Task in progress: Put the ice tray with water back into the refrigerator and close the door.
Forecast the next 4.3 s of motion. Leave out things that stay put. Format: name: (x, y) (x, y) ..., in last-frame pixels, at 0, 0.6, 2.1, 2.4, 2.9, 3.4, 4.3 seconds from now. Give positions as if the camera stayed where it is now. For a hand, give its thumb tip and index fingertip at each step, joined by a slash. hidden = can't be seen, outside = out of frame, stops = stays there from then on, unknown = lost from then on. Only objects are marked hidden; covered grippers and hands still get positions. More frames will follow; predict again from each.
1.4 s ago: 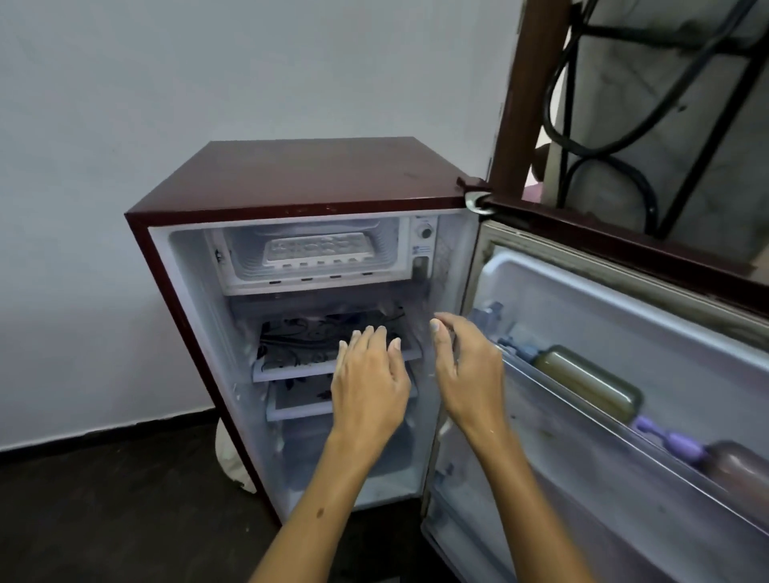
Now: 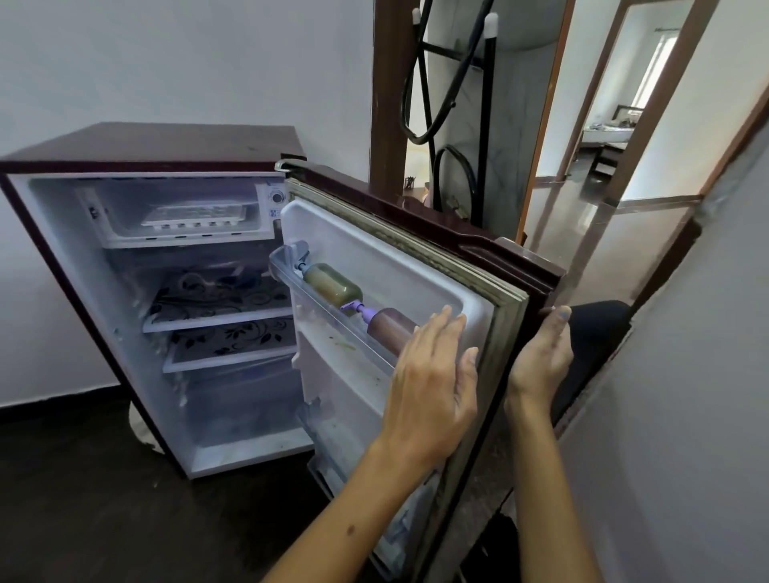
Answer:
maroon refrigerator door: (382, 379) (318, 412) (86, 333) (82, 323) (85, 298) (109, 281) (106, 280)
left hand: (470, 348)/(464, 316) (301, 352)/(286, 299) outside outside outside outside (0, 192)/(3, 171)
right hand: (567, 311)/(534, 303) (470, 325)/(441, 330) (15, 314)/(21, 349) outside outside outside/(37, 272) outside/(52, 265)

